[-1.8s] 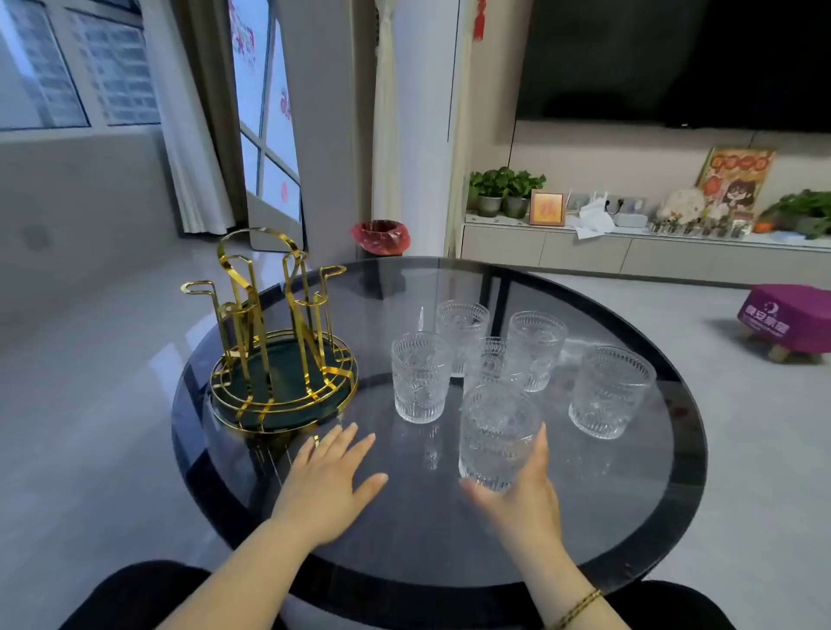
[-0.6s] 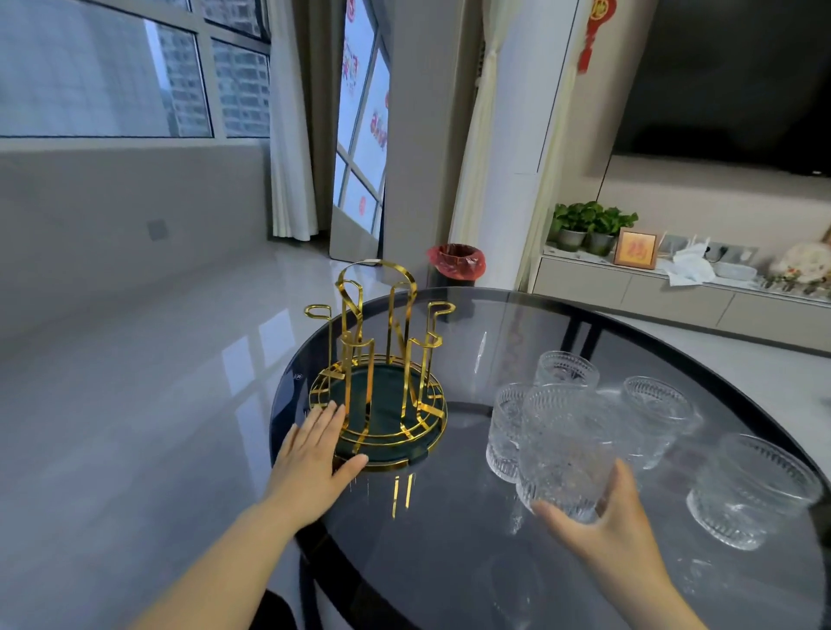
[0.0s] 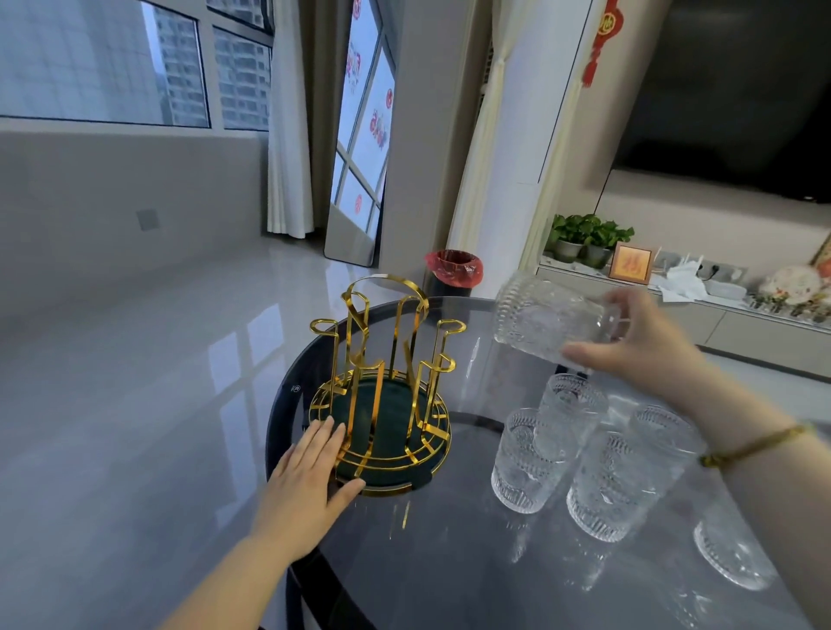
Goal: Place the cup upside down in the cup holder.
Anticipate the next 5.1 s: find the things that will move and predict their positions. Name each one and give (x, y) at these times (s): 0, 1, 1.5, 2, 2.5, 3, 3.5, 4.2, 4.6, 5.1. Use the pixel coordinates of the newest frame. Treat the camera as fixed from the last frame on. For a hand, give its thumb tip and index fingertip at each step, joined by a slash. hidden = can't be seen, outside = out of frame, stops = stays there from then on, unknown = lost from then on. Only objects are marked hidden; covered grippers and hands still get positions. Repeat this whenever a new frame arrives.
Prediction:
clear ribbed glass cup: (552, 322) (447, 350) stops
clear ribbed glass cup: (610, 486) (610, 486) (610, 486) (610, 486) (610, 486) (610, 486) (613, 480) (640, 501) (665, 430) (527, 267)
left hand: (363, 480)/(337, 408) (350, 471)/(328, 408) (350, 472)/(328, 409) (349, 473)/(328, 406) (413, 505)/(399, 489) (493, 550)/(483, 490) (491, 550)/(481, 490) (446, 527)/(440, 475) (388, 479)/(364, 420) (360, 485)/(350, 414)
right hand: (552, 352)/(584, 294) (437, 344)/(437, 295) (431, 340)/(432, 301) (429, 337)/(439, 294) (545, 392)/(558, 346) (590, 542)/(653, 506) (565, 500)/(649, 493) (602, 526)/(650, 512) (625, 470)/(697, 441) (527, 286)/(569, 245)

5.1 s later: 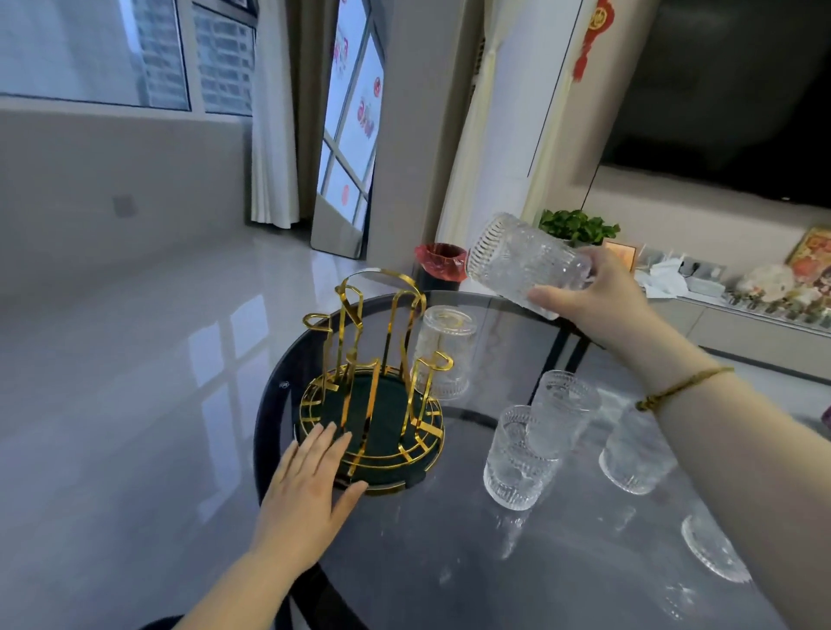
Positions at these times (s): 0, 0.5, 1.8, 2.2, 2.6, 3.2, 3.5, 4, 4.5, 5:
clear ribbed glass cup: (526, 265) (441, 250) (398, 325) stops
clear ribbed glass cup: (521, 459) (521, 459) (521, 459) (521, 459) (521, 459) (521, 459) (516, 447) (518, 470) (540, 410) (496, 253)
left hand: (355, 488)/(342, 413) (353, 458)/(334, 418) (356, 444)/(341, 463) (341, 483)/(324, 405) (372, 516)/(353, 433) (444, 546)/(434, 484) (443, 545)/(432, 482) (423, 529)/(419, 489) (355, 474)/(337, 426) (350, 458)/(327, 409)
right hand: (526, 284)/(568, 243) (440, 253)/(470, 212) (391, 314)/(397, 281) (401, 302)/(421, 264) (540, 366)/(564, 328) (481, 492)/(566, 459) (486, 474)/(544, 459) (490, 513)/(533, 479) (543, 466)/(567, 397) (505, 268)/(533, 221)

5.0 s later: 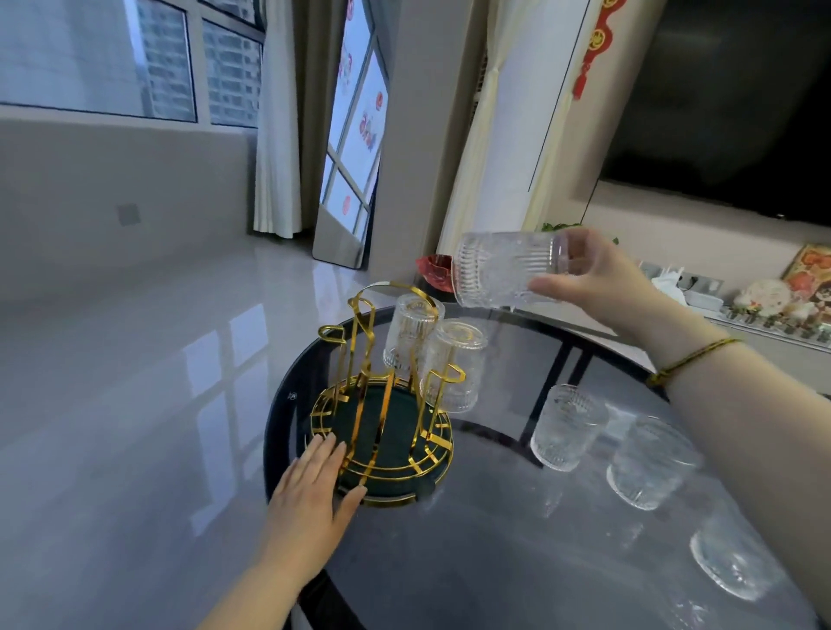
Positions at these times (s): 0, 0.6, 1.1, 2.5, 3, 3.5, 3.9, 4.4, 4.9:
clear ribbed glass cup: (509, 269) (380, 254) (356, 293) (350, 329) stops
left hand: (362, 470)/(339, 421) (360, 462)/(333, 416) (356, 468)/(333, 425) (355, 466)/(337, 418) (354, 464)/(337, 417) (407, 497)/(393, 482) (495, 532)/(486, 479) stops
right hand: (519, 284)/(545, 238) (379, 247)/(394, 204) (350, 284)/(349, 250) (359, 318)/(342, 280) (367, 298)/(364, 269) (542, 308)/(536, 328) (584, 462)/(597, 434) (528, 447)/(602, 433) (534, 436)/(577, 428)

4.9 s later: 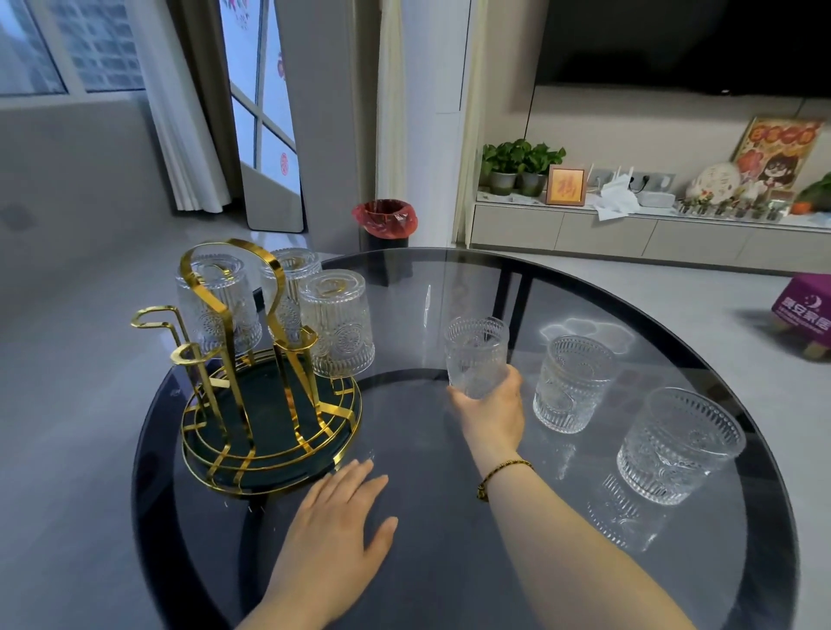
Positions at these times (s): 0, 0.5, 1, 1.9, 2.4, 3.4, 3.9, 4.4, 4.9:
clear ribbed glass cup: (475, 356) (453, 345) (329, 324) (281, 378) (297, 379) (303, 383) stops
clear ribbed glass cup: (677, 446) (677, 446) (677, 446) (677, 446) (677, 446) (677, 446) (677, 446) (672, 436) (630, 409)
left hand: (396, 499)/(389, 447) (381, 505)/(383, 462) (245, 498)/(215, 443) (245, 501)/(212, 442) (247, 499)/(214, 441) (446, 551)/(438, 477) (459, 550)/(448, 484) (459, 550)/(450, 484) (455, 545)/(438, 477)
right hand: (451, 383)/(499, 364) (450, 390)/(481, 318) (333, 346)/(313, 239) (265, 386)/(241, 310) (275, 382)/(253, 311) (556, 478)/(590, 417) (624, 479)/(758, 468) (624, 459)/(708, 458) (602, 460)/(660, 406)

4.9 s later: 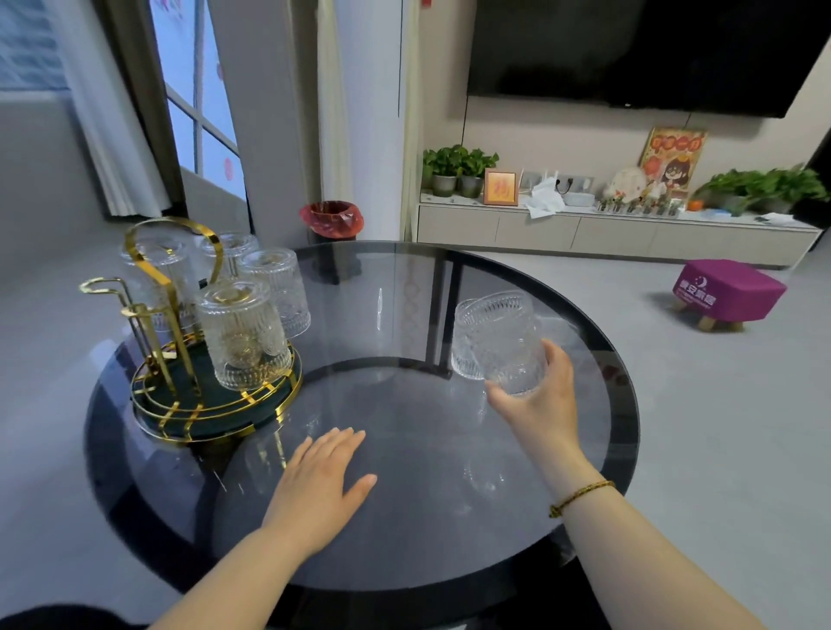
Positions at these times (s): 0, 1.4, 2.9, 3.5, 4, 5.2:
clear ribbed glass cup: (505, 342) (120, 299) (144, 350) stops
clear ribbed glass cup: (471, 339) (471, 339) (471, 339) (471, 339) (471, 339) (445, 308)
left hand: (375, 462)/(362, 414) (127, 434)/(117, 379) (134, 431)/(118, 381) (260, 460)/(263, 420) (354, 438)/(354, 400) (352, 439)/(353, 407)
right hand: (484, 381)/(526, 337) (90, 303)/(100, 222) (101, 342)/(111, 269) (315, 332)/(319, 294) (458, 374)/(512, 342) (428, 343)/(462, 293)

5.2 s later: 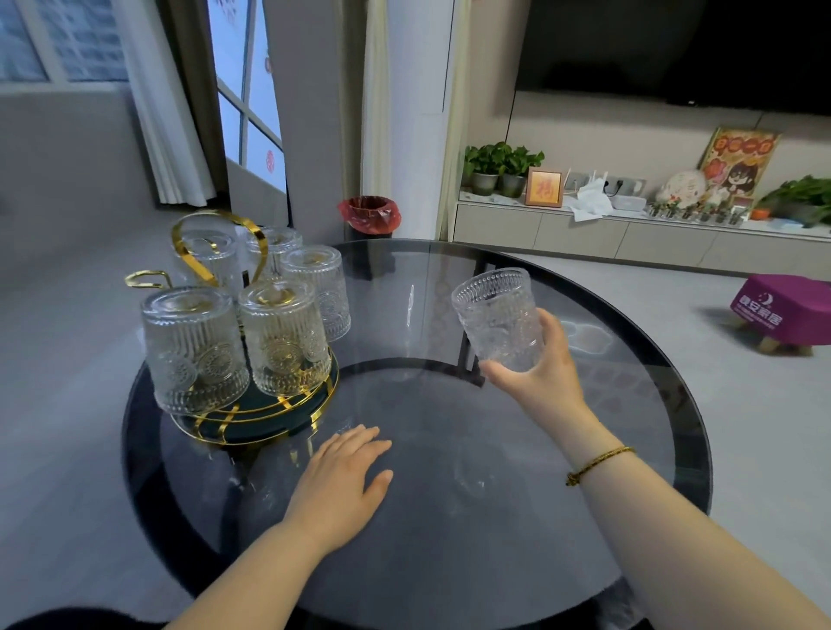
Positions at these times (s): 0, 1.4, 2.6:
clear ribbed glass cup: (500, 321) (78, 228) (122, 315)
left hand: (390, 456)/(391, 420) (173, 439)/(149, 401) (173, 439)/(151, 400)
right hand: (479, 359)/(519, 306) (71, 239)/(77, 148) (106, 315)/(119, 241)

